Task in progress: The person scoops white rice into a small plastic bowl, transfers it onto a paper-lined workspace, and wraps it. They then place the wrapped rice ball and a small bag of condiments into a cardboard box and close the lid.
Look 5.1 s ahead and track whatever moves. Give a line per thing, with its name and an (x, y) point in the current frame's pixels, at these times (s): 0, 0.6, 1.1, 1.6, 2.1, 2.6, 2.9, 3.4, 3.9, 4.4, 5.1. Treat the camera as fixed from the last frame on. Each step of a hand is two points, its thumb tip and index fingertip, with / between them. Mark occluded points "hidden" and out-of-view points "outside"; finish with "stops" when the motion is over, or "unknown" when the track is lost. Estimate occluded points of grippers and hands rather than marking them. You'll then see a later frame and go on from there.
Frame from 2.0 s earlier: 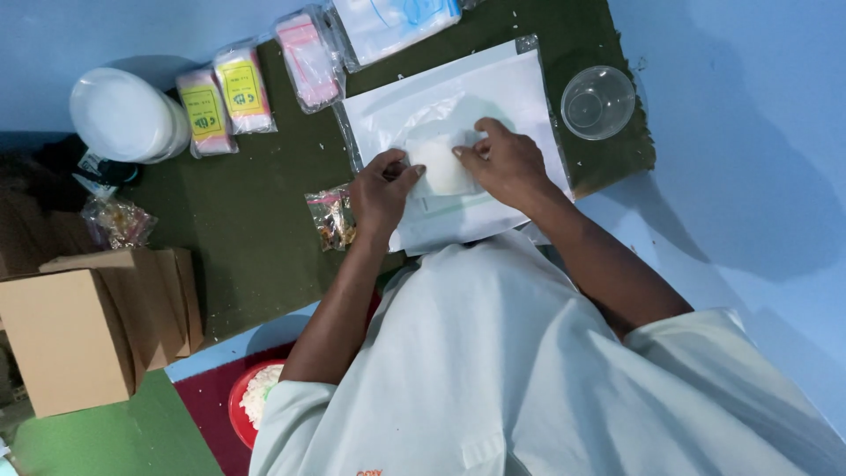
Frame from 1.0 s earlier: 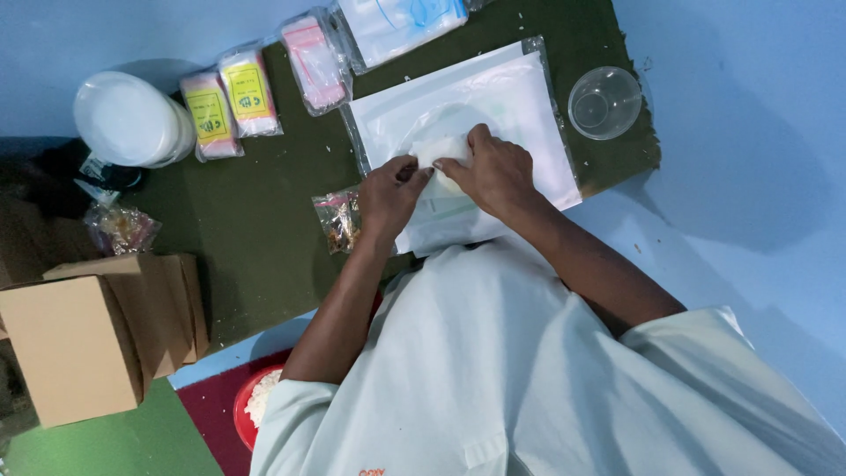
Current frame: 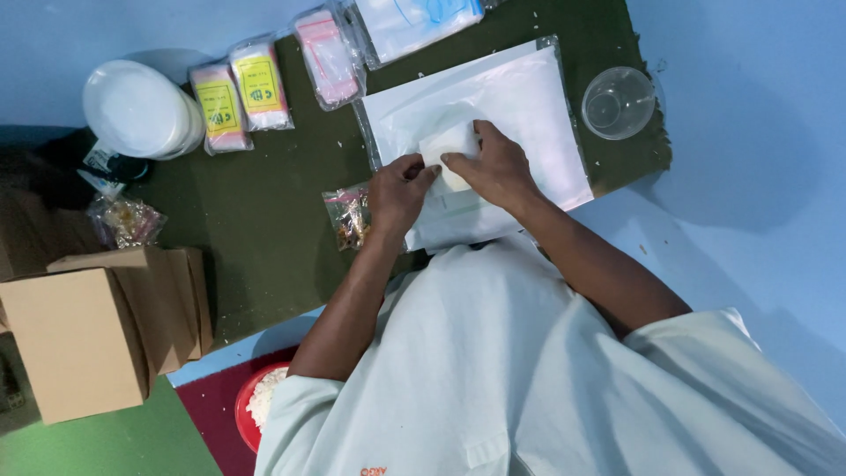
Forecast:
white paper-wrapped rice parcel: (451, 153) (484, 129) (514, 69) (509, 87) stops
small zip bag of yellow condiments: (348, 216) (348, 216) (348, 216) (348, 216) (348, 216) (348, 216) (348, 216) (356, 216) (361, 223) (542, 185) (534, 173)
small bag of dark brown condiments: (348, 231) (348, 231) (348, 231) (348, 231) (348, 231) (348, 231) (348, 231) (360, 223) (364, 226) (531, 195) (527, 189)
left hand: (438, 166)/(427, 157) (426, 166)/(424, 160) (423, 165)/(423, 162) (432, 178)/(423, 163) (416, 205)/(402, 188) (378, 271)/(364, 264) (343, 310)/(328, 301) (324, 312)/(314, 303) (328, 298)/(317, 289) (339, 289)/(331, 280) (286, 300)/(276, 290)
right hand: (445, 153)/(471, 128) (478, 130)/(505, 118) (515, 67)/(517, 61) (469, 157)/(482, 128) (469, 198)/(472, 167) (413, 257)/(404, 238) (359, 223)/(343, 201) (359, 200)/(354, 189) (375, 219)/(368, 206) (535, 167)/(537, 164) (375, 320)/(369, 308)

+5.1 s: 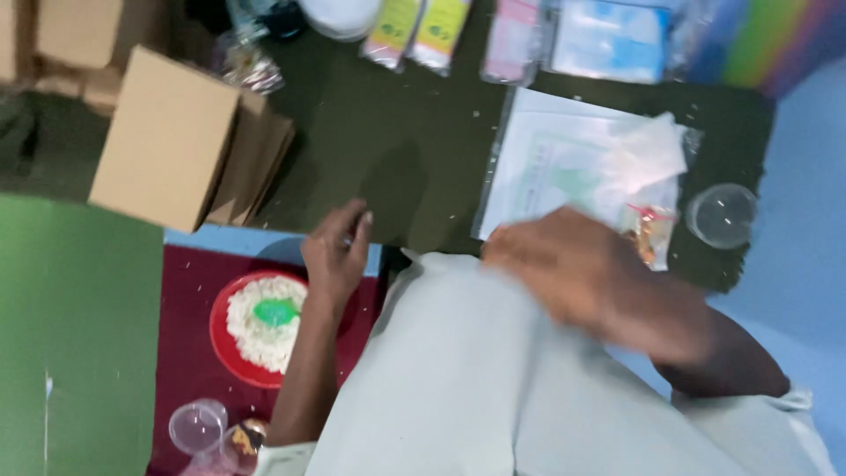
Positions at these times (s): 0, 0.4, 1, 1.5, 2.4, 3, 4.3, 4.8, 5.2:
brown cardboard clamshell box: (165, 140) (165, 140) (165, 140) (182, 136) (450, 150) (470, 165) (475, 144) (463, 153) (454, 146)
left hand: (369, 220)/(365, 205) (152, 206)/(130, 194) (42, 187)/(22, 180) (131, 170)/(135, 165) (416, 197)/(394, 164) (428, 195)/(418, 169) (430, 206)/(409, 178) (439, 237)/(428, 171) (435, 207)/(417, 175)
right hand: (522, 273)/(509, 261) (561, 431)/(490, 441) (305, 201)/(289, 185) (225, 169)/(242, 150) (469, 183)/(476, 163) (503, 199)/(503, 178) (483, 202)/(496, 168) (481, 213)/(489, 165) (469, 206)/(484, 156)

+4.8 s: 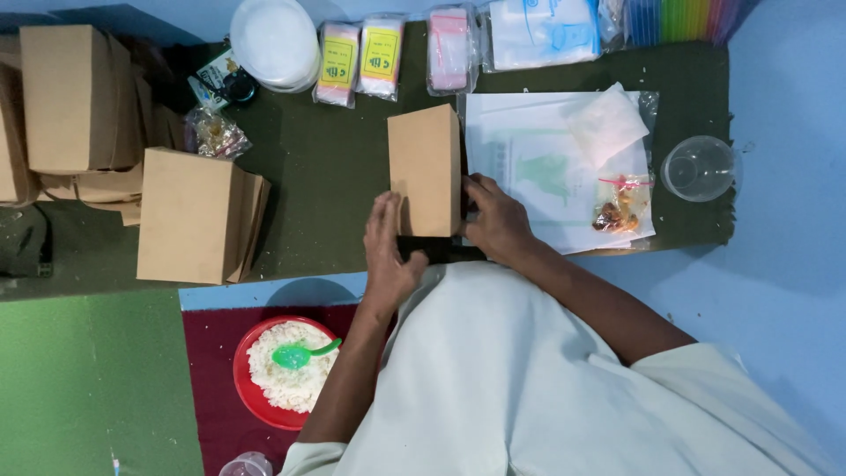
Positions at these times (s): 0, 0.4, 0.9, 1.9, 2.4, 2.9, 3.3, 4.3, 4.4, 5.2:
brown cardboard clamshell box: (426, 171) (415, 166) (383, 171) (469, 182) (472, 182) (485, 181) (480, 182) stops
left hand: (423, 253)/(396, 194) (413, 227)/(388, 200) (354, 211)/(340, 216) (405, 209)/(399, 196) (423, 203)/(402, 191) (437, 218)/(426, 201) (427, 224)/(428, 206) stops
right hand: (460, 221)/(455, 175) (444, 218)/(445, 169) (451, 199)/(462, 163) (534, 214)/(539, 206) (541, 215)/(549, 214) (544, 197)/(569, 187) (619, 121)/(639, 101) (588, 131)/(617, 104) (586, 132)/(608, 119) (603, 115)/(607, 110)

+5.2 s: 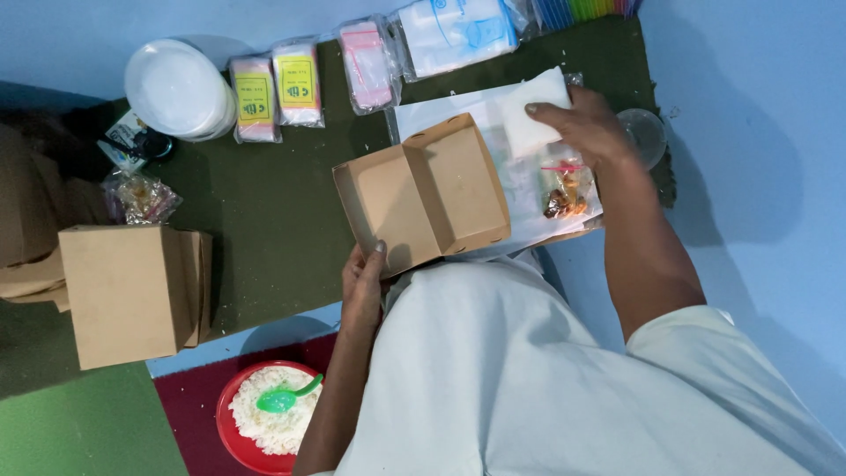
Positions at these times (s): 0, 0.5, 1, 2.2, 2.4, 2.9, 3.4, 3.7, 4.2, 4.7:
white paper-wrapped rice parcel: (534, 114) (476, 157) (446, 163) (453, 159) stops
small bag of dark brown condiments: (556, 201) (556, 201) (556, 201) (556, 201) (556, 201) (556, 201) (555, 202) (554, 203) (563, 191) (471, 211)
left hand: (380, 245)/(383, 230) (379, 242)/(377, 228) (381, 244)/(384, 235) (374, 238)/(366, 228) (371, 235)/(360, 225) (358, 240)/(361, 230) stops
right hand: (531, 109)/(535, 102) (467, 163)/(492, 147) (436, 169)/(464, 145) (493, 181)/(503, 160) (493, 184)/(497, 166) (574, 177)/(572, 165) (568, 184)/(582, 175) (567, 185)/(581, 168) (570, 181)/(569, 174) (481, 197)/(472, 188)

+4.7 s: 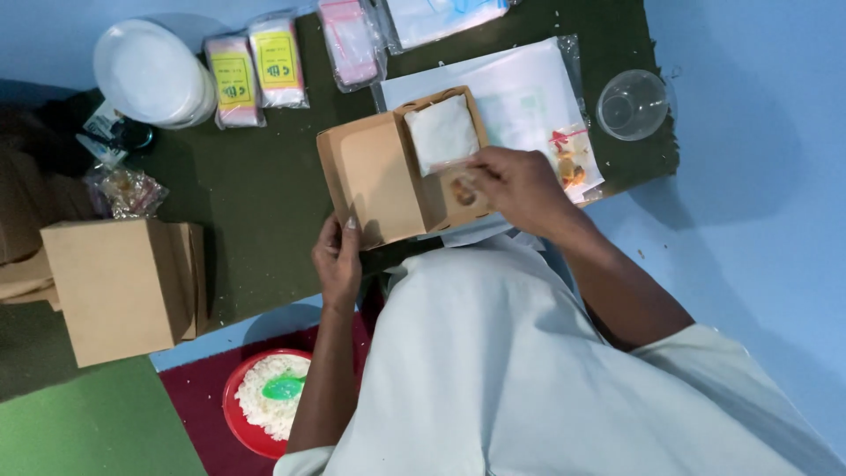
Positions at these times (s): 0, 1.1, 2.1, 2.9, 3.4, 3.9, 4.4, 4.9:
small zip bag of yellow condiments: (570, 157) (570, 157) (570, 157) (571, 155) (560, 161) (554, 163) (473, 181) (453, 189)
small bag of dark brown condiments: (463, 188) (436, 197) stops
right hand: (473, 172)/(463, 163) (447, 191)/(459, 193) (449, 201)/(447, 191) (563, 169)/(589, 147) (554, 170)/(567, 164) (559, 163)/(561, 160) (483, 175)/(481, 176) (473, 192)/(482, 194)

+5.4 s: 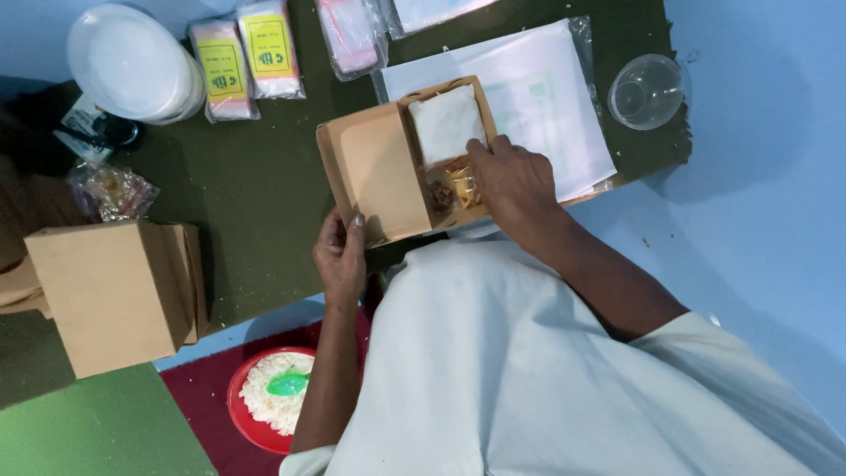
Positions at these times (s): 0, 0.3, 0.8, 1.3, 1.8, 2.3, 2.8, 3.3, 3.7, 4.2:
brown cardboard clamshell box: (411, 161) (411, 162) (415, 164) (417, 165) (435, 155) (443, 152) (435, 155) (417, 171) (421, 166) (425, 160)
left hand: (357, 218)/(353, 203) (357, 218)/(351, 203) (367, 229)/(350, 207) (375, 250)/(365, 203) (418, 235)/(396, 178) (417, 226)/(402, 180) (410, 216)/(400, 177) (423, 245)/(403, 213) (438, 233)/(405, 202) (435, 231)/(410, 203)
right hand: (482, 170)/(477, 158) (490, 170)/(487, 163) (499, 152)/(505, 123) (494, 150)/(494, 134) (460, 154)/(456, 131) (432, 209)/(420, 165) (467, 186)/(456, 151) (435, 102)/(400, 74) (409, 100)/(375, 85) (416, 85)/(396, 87)

